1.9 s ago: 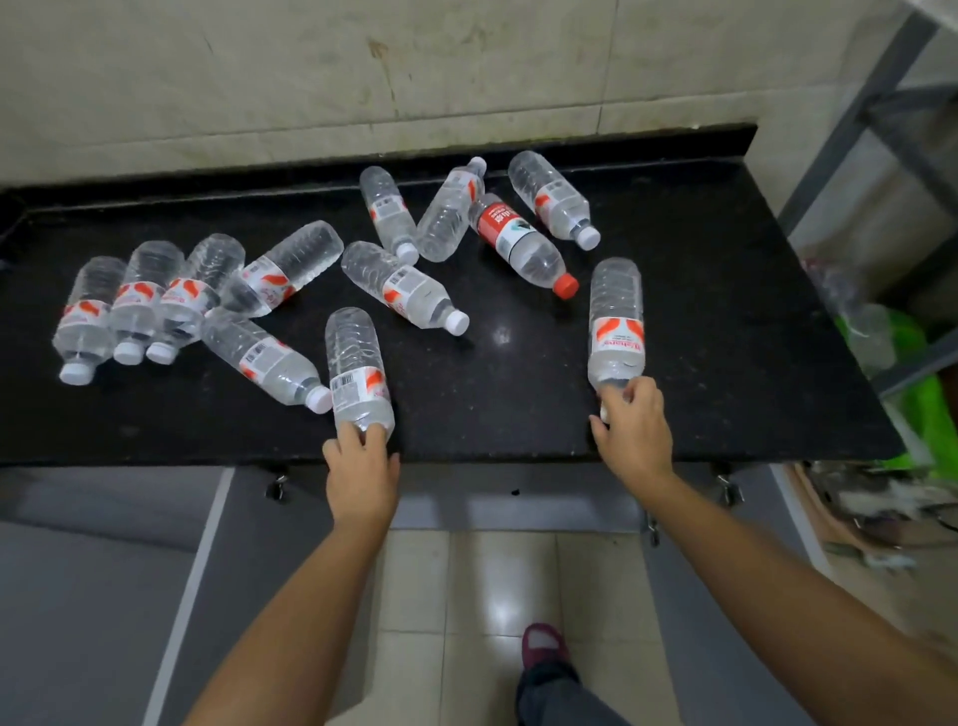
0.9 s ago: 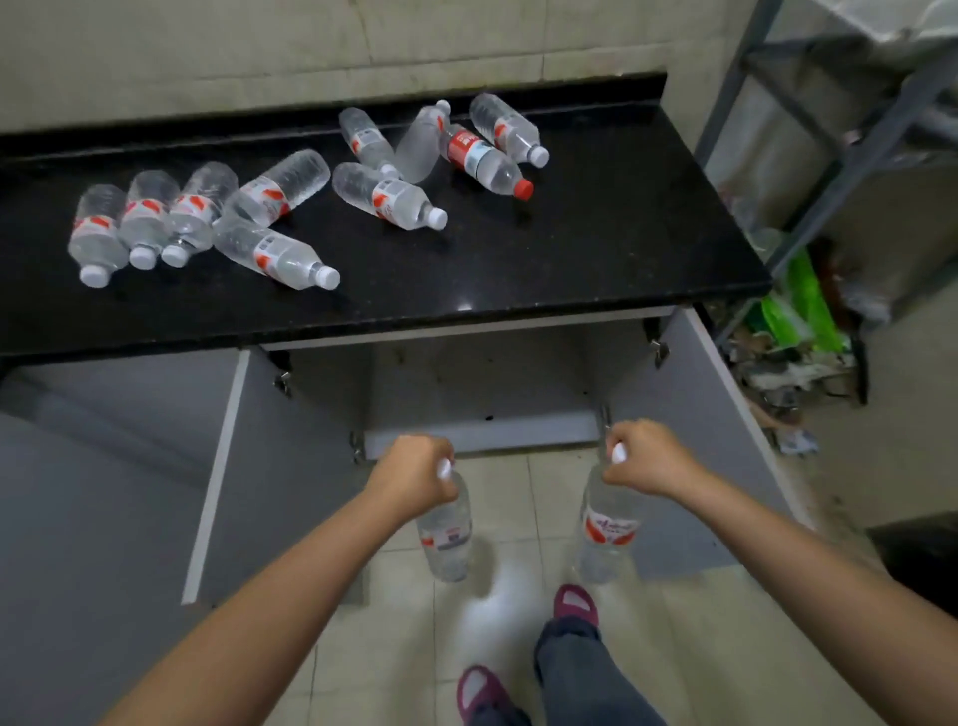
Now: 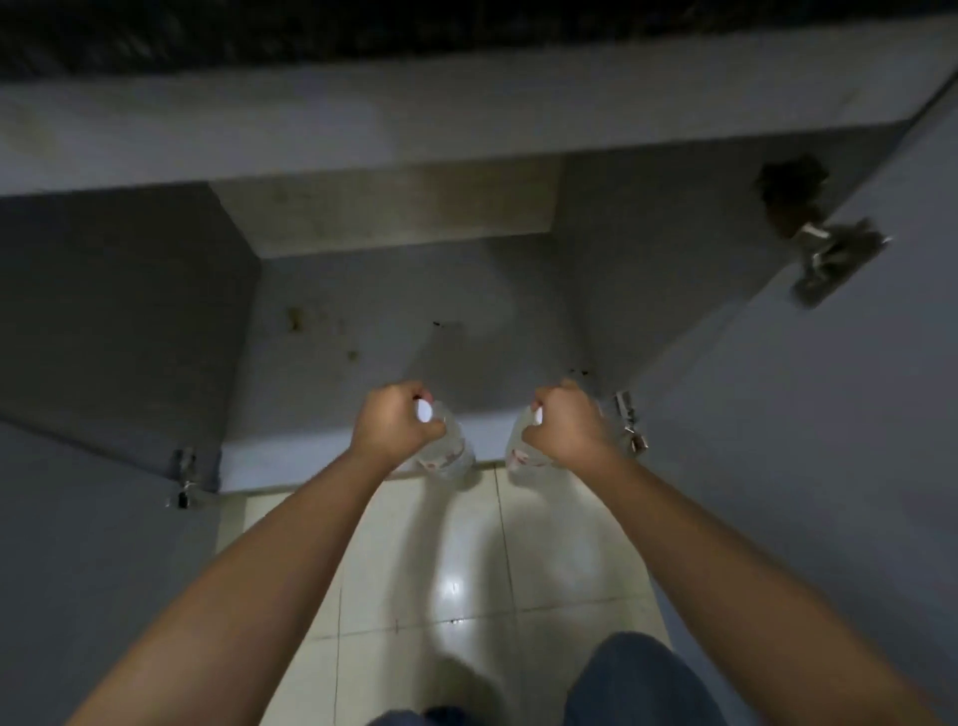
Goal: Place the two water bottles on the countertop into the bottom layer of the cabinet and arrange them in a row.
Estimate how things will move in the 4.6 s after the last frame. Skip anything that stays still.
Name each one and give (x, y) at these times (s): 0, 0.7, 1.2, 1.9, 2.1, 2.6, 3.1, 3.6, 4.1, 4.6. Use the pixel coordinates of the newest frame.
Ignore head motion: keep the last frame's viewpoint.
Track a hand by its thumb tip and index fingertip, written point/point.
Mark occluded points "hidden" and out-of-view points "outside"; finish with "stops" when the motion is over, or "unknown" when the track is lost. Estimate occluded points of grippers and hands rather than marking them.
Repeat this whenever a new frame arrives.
clear water bottle with white cap: (445, 445) (440, 413) (436, 414) (429, 419) (433, 426) (438, 432) (439, 431) (438, 424) (525, 356) (543, 345)
clear water bottle with white cap: (527, 448) (518, 409) (520, 410) (518, 410) (518, 411) (552, 366) (567, 341) (569, 344) (572, 337) (573, 336)
left hand: (437, 423)/(428, 404) (438, 385)/(438, 362) (429, 386)/(428, 350) (409, 386)/(427, 373) (429, 400)/(430, 378) (443, 390)/(434, 370) (436, 396)/(431, 377) (441, 386)/(438, 366) (524, 327)/(519, 311) (556, 304)/(554, 291)
right hand: (532, 428)/(534, 409) (518, 376)/(521, 351) (516, 381)/(515, 342) (522, 382)/(516, 344) (524, 383)/(516, 352) (556, 341)/(555, 323) (578, 306)/(577, 283) (580, 311)/(582, 282) (586, 317)/(592, 280) (582, 311)/(581, 290)

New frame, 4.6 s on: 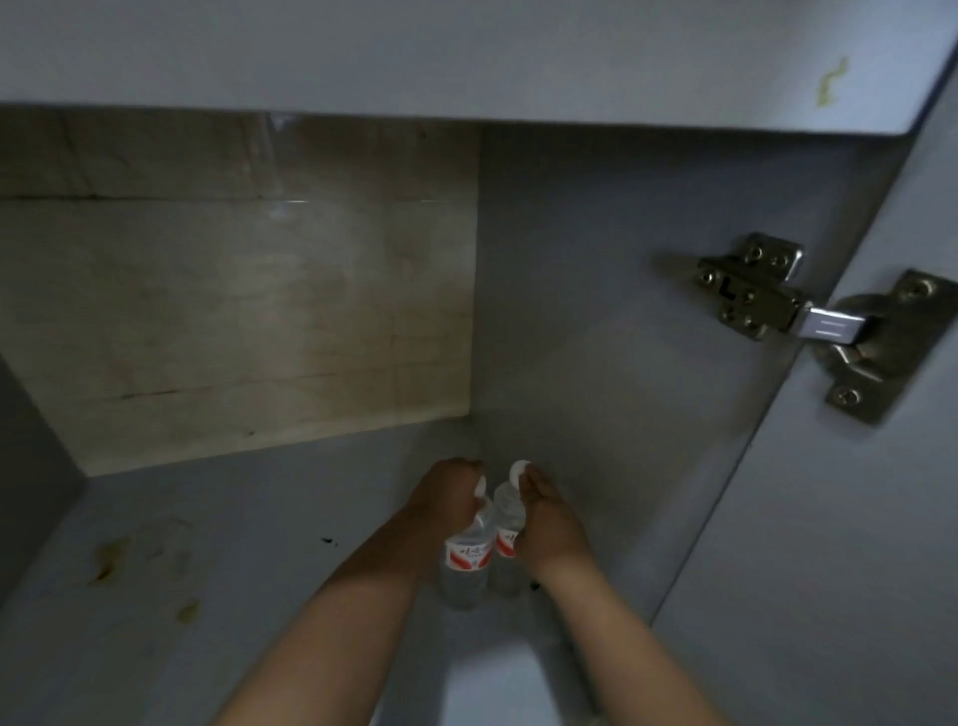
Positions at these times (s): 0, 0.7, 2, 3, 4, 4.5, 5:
clear water bottle with white cap: (469, 551) (468, 538) (461, 521) stops
left hand: (479, 488)/(474, 471) (471, 492)/(470, 446) unknown
right hand: (515, 494)/(509, 466) (511, 506)/(522, 450) unknown

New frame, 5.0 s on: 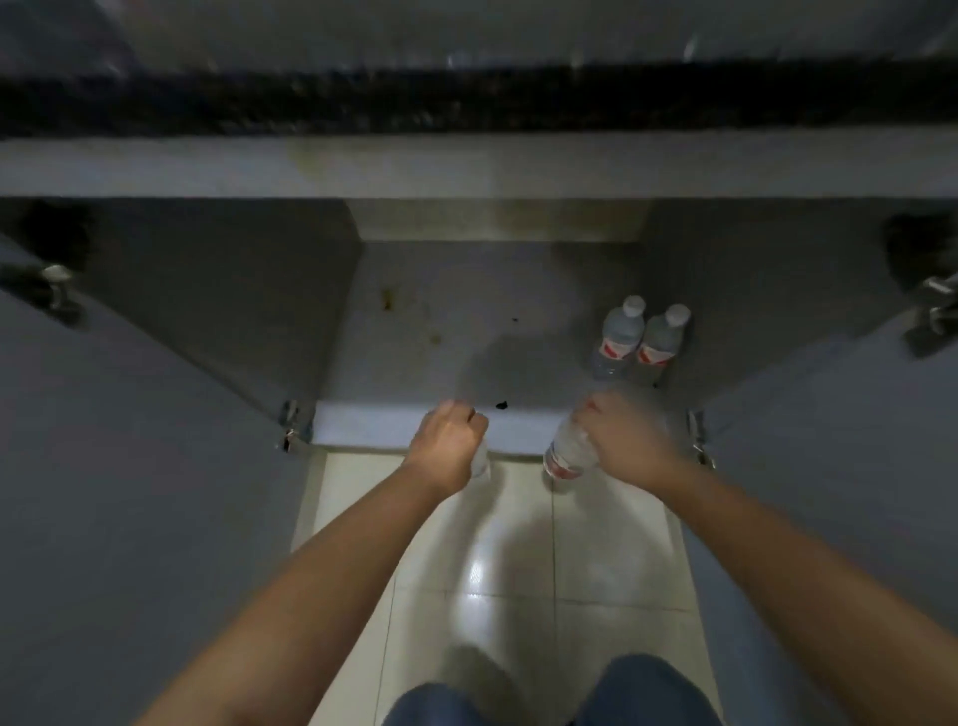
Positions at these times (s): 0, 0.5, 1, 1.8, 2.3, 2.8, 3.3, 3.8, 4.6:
clear water bottle with white cap: (477, 464) (486, 428) (481, 422) (488, 428) (490, 424) (483, 424) (492, 421) (501, 417) (502, 415)
water bottle with red cap: (569, 454) (548, 420) (547, 422) (546, 420) (551, 421) (548, 420) (547, 421) (561, 399) (578, 348)
left hand: (457, 445)/(470, 421) (471, 414)/(486, 388) (479, 389)/(475, 364) (479, 398)/(485, 386) (485, 397)/(493, 377) (473, 399)/(481, 367) (476, 394)/(495, 374) (492, 385)/(492, 347) (490, 380)/(491, 342)
right hand: (589, 443)/(570, 411) (562, 401)/(539, 383) (540, 391)/(531, 362) (549, 395)/(537, 367) (547, 387)/(550, 368) (547, 390)/(542, 367) (548, 389)/(548, 376) (568, 368)/(566, 361) (590, 314)/(591, 303)

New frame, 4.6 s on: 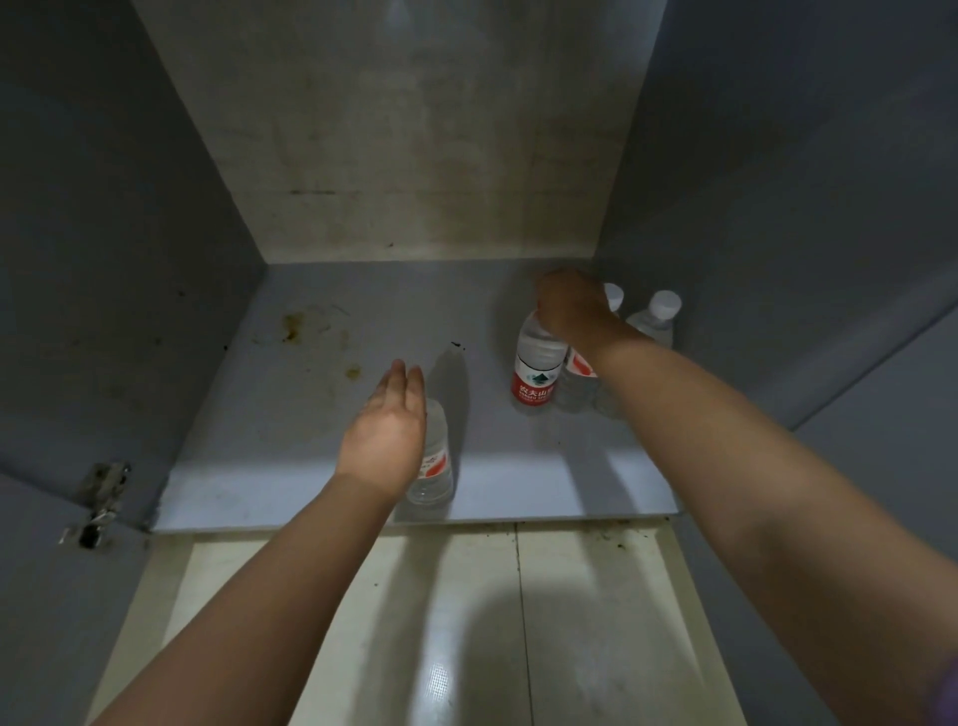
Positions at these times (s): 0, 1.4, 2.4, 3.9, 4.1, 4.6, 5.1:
clear water bottle with white cap: (430, 457) (499, 359) (491, 341) stops
water bottle with red cap: (539, 362) (539, 358) (534, 340) stops
left hand: (409, 402)/(409, 346) (498, 304)/(494, 261) unknown

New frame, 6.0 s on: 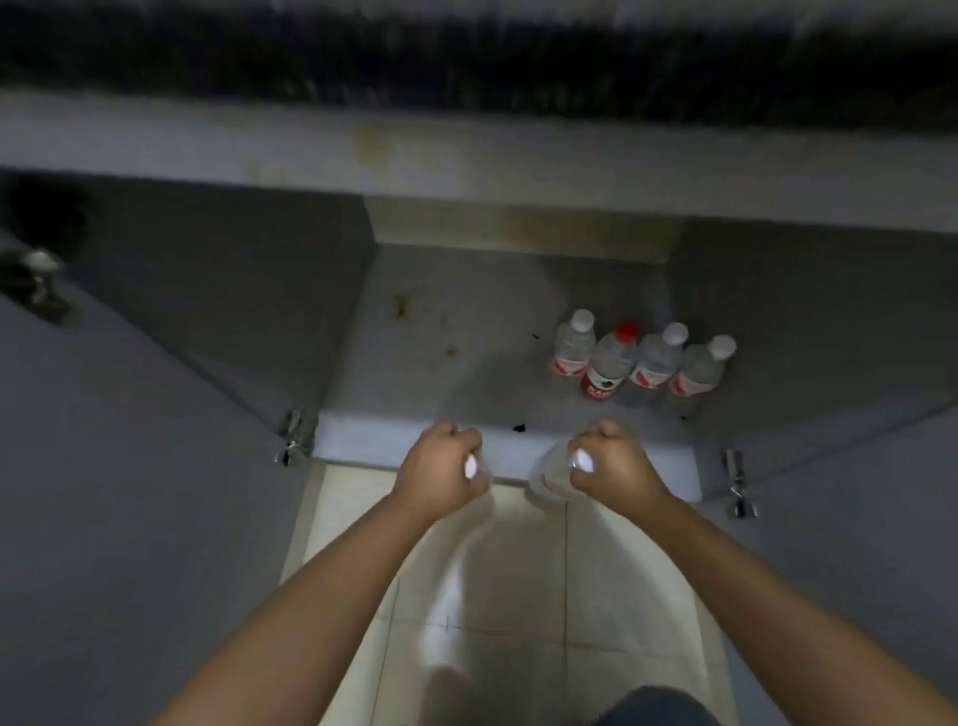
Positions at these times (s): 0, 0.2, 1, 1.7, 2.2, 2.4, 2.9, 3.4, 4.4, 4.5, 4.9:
clear water bottle with white cap: (476, 472) (474, 466) (470, 445) (469, 451) (471, 452) (471, 450) (469, 387) (495, 354) (499, 347) stops
clear water bottle with white cap: (558, 472) (555, 462) (549, 452) (526, 369) (533, 361) (530, 360) (530, 363) (528, 361) (534, 347) stops
left hand: (480, 474)/(472, 454) (479, 455)/(472, 440) (477, 411)/(478, 378) (464, 423)/(457, 379) (465, 420)/(461, 376) (466, 422)/(462, 381) (468, 360)/(471, 334) (494, 324)/(498, 303) (467, 359)/(471, 322) (443, 389)/(449, 357) (230, 546)/(217, 483)
right hand: (578, 480)/(573, 458) (565, 447)/(563, 418) (552, 444)/(540, 405) (540, 349)/(531, 335) (540, 333)/(533, 322) (536, 333)/(532, 319) (542, 339)/(529, 303) (544, 339)/(532, 298) (532, 356)/(532, 312) (520, 368)/(517, 340) (349, 468)/(411, 546)

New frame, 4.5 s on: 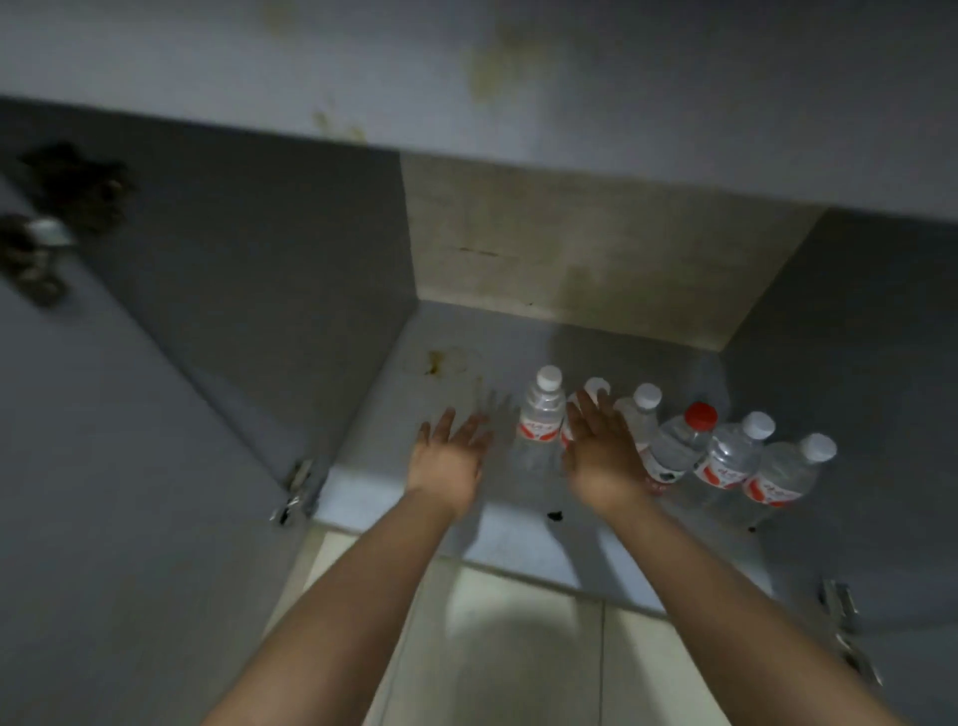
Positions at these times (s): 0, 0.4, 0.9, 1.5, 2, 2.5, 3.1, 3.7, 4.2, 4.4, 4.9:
clear water bottle with white cap: hidden outside outside outside outside outside outside hidden hidden (315, 567) (425, 514)
clear water bottle with white cap: hidden outside outside outside outside outside outside hidden hidden (562, 581) (532, 540)
left hand: (479, 454)/(490, 418) (156, 659)/(172, 541) unknown
right hand: (576, 439)/(572, 406) (374, 546)/(439, 687) unknown

